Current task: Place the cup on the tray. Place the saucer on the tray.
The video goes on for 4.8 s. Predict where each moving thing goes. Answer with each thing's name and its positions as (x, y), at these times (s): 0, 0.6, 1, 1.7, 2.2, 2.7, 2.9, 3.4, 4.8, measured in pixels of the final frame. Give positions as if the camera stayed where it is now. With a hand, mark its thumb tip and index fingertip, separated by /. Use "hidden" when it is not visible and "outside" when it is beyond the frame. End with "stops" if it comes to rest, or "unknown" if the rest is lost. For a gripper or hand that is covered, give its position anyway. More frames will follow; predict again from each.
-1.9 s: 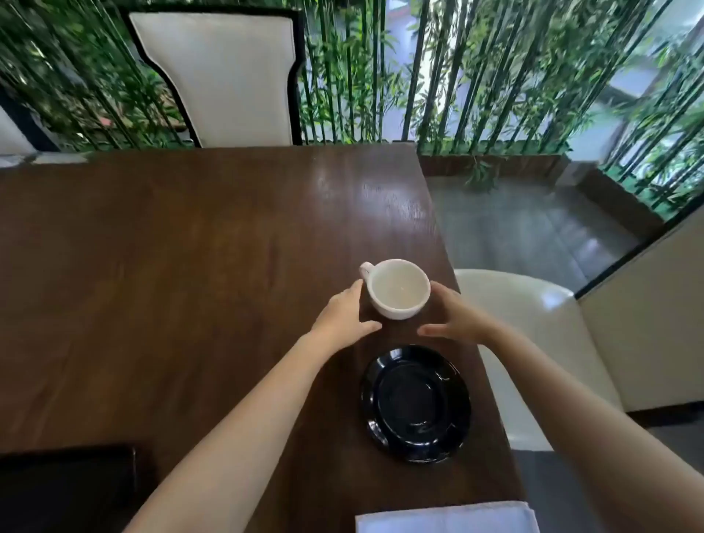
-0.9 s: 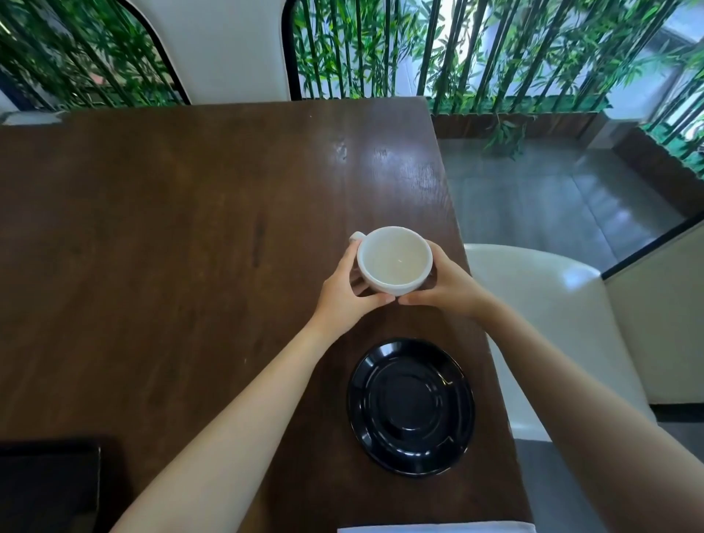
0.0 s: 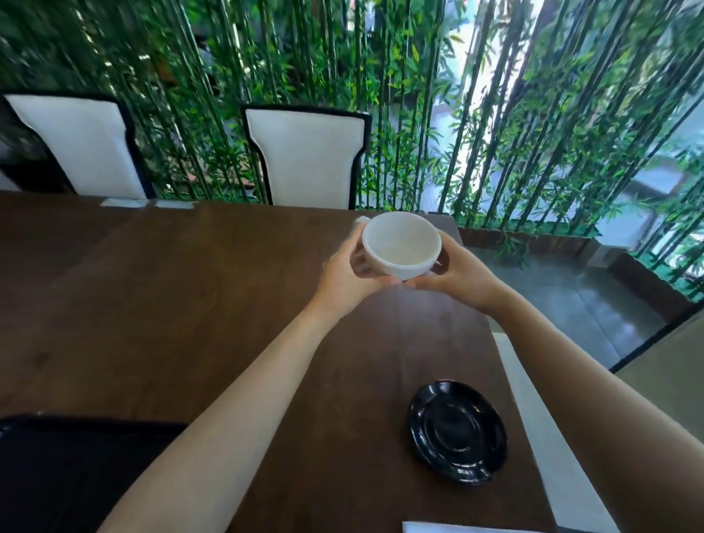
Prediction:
white cup: (401, 244) (167, 231) outside outside outside (31, 451) (33, 451) (34, 450) (27, 454)
left hand: (396, 283)/(367, 223) (161, 280)/(104, 206) outside outside outside (31, 488)/outside (29, 487)/outside (22, 497)/outside (259, 285)/(249, 230)
right hand: (405, 287)/(412, 229) (175, 288)/(180, 209) outside outside outside (31, 493)/(16, 433) (35, 492)/(20, 431) (46, 483)/(35, 424) (334, 270)/(333, 220)

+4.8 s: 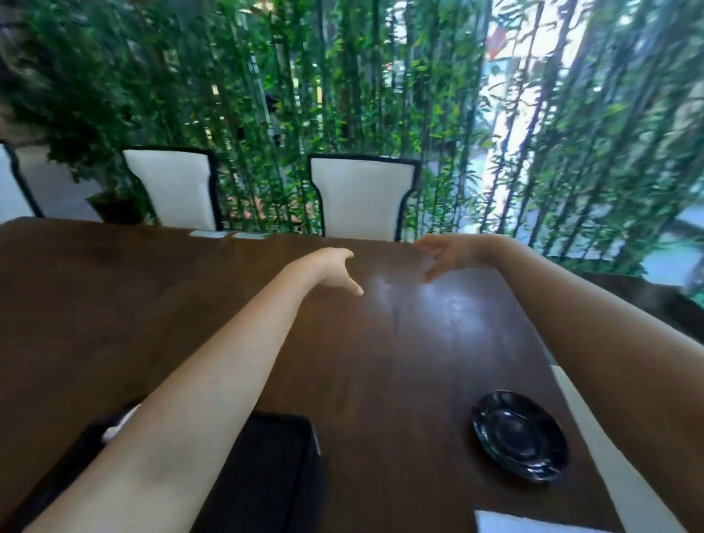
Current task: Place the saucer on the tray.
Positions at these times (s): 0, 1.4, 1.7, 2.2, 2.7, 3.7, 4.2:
black saucer: (519, 435) (519, 435) (519, 435) (519, 432) (499, 383) (253, 357) (159, 427)
left hand: (364, 290)/(351, 250) (496, 416)/(483, 385) (489, 422)/(481, 391) (481, 421)/(483, 401) (458, 373)/(464, 359) (211, 366)/(217, 347) (113, 452)/(113, 426)
right hand: (419, 281)/(413, 244) (554, 437)/(548, 403) (547, 443)/(536, 410) (549, 437)/(533, 408) (534, 384)/(518, 354) (299, 334)/(272, 313) (210, 390)/(184, 371)

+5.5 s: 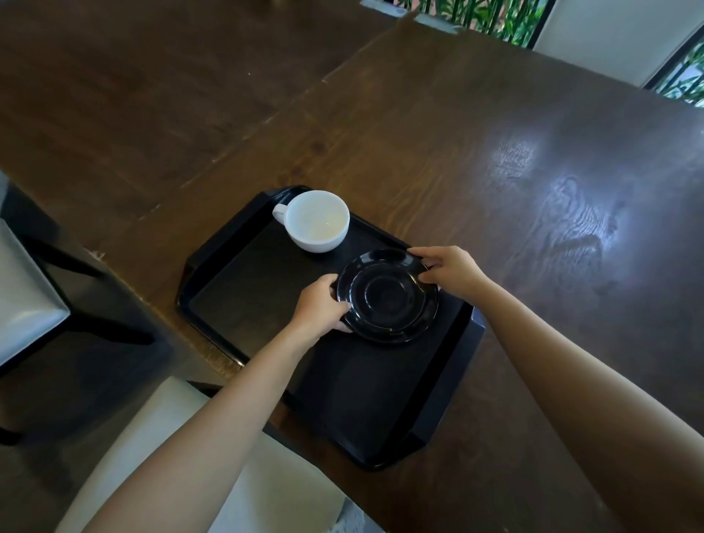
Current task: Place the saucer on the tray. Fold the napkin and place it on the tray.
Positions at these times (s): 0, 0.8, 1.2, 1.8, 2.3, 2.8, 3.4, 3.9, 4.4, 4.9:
left hand: (349, 306)/(348, 280) (343, 286)/(338, 265) (423, 258)/(424, 236) (636, 326)/(634, 294) outside outside outside/(676, 511) (653, 482)/(677, 469) (703, 491)/(698, 491) outside
right hand: (423, 277)/(409, 250) (425, 281)/(413, 254) (489, 275)/(476, 245) outside outside outside outside outside outside outside

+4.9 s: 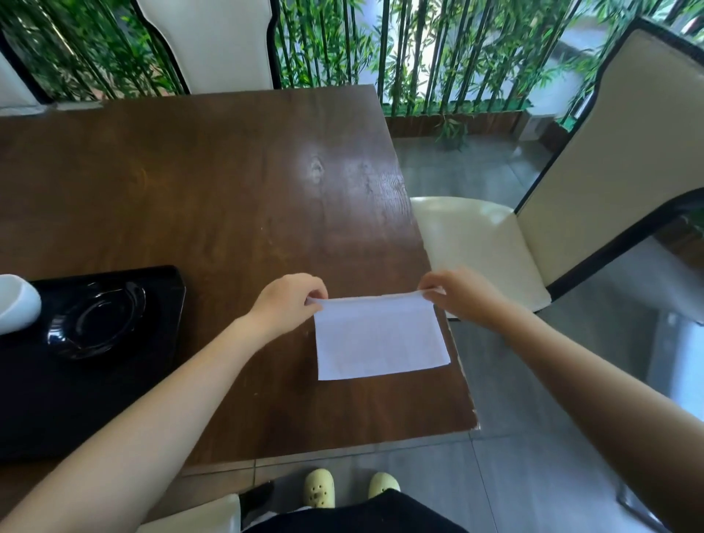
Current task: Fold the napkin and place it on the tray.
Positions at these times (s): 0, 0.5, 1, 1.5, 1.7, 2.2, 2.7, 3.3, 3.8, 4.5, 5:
white cloth napkin: (380, 333) (378, 342) (379, 343) (379, 345) (379, 344) (380, 347) (372, 350) (373, 348) (376, 347) (368, 337) (367, 334)
left hand: (318, 298)/(323, 300) (326, 376)/(330, 373) (328, 383)/(331, 378) (329, 372)/(328, 371) (333, 372)/(329, 371) (362, 341)/(352, 315) (352, 345)/(331, 315) (342, 336)/(331, 315) (333, 344)/(327, 340) (321, 308)/(319, 299) (336, 303)/(339, 292)
right hand: (426, 290)/(421, 291) (436, 353)/(432, 353) (436, 374)/(433, 364) (442, 373)/(440, 367) (441, 374)/(439, 365) (366, 337)/(366, 312) (393, 340)/(401, 310) (405, 341)/(414, 310) (406, 341)/(415, 310) (382, 356)/(392, 325) (372, 346)/(372, 327)

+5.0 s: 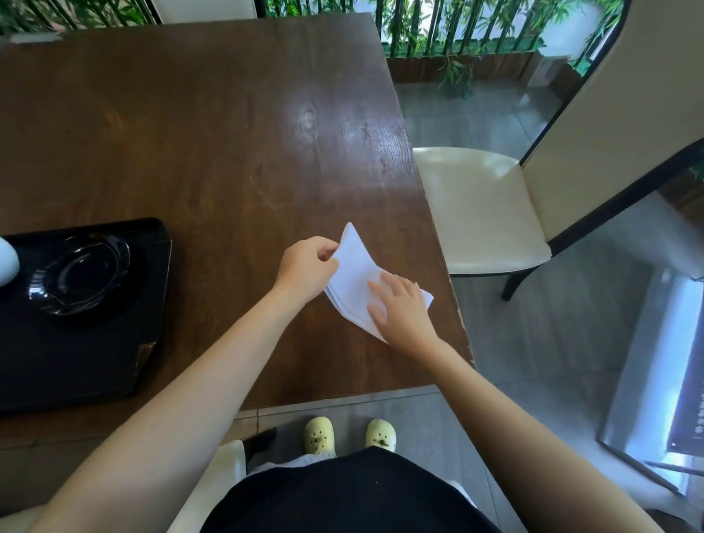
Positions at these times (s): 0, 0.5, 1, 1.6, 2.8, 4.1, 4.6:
white cloth napkin: (365, 288) (393, 291) (392, 301) (383, 301) (375, 300) (400, 263) (386, 119)
left hand: (333, 254)/(336, 243) (419, 303)/(417, 293) (416, 341)/(413, 337) (372, 336)/(370, 327) (366, 304)/(354, 275) (375, 238)/(365, 225) (326, 89)/(334, 100)
right hand: (371, 299)/(370, 280) (422, 259)/(417, 273) (427, 286)/(422, 288) (418, 320)/(413, 312) (374, 304)/(384, 269) (411, 235)/(420, 220) (436, 77)/(435, 133)

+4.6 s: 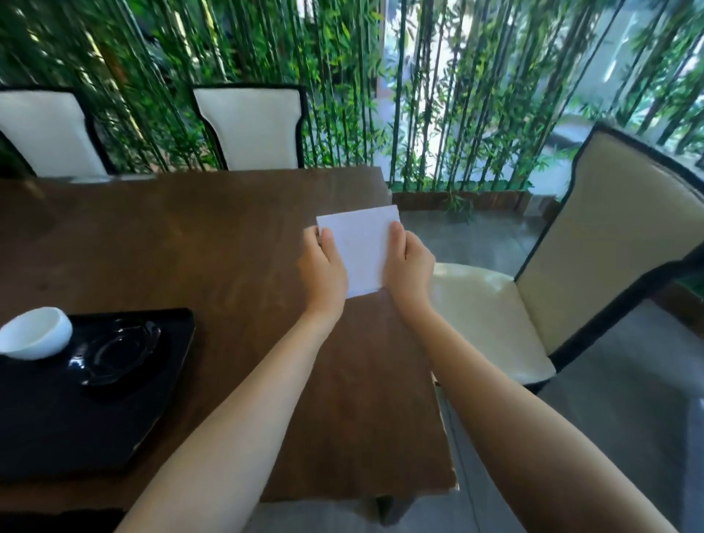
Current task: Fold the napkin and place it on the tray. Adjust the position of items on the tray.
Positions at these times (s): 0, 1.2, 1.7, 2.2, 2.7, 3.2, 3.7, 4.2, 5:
white cloth napkin: (360, 249) outside (14, 431) (25, 435) (22, 439) (37, 434) stops
left hand: (321, 230)/(328, 235) outside outside outside outside (45, 366)/(37, 355) (72, 366)/(79, 353) (29, 358)/outside (36, 348)/outside
right hand: (397, 225)/(397, 260) outside (43, 400)/(37, 385) (63, 413)/(33, 391) (52, 418)/(32, 397) (126, 346)/(143, 313) (125, 367)/(151, 314) (80, 313)/(84, 289) (49, 344)/(51, 308)

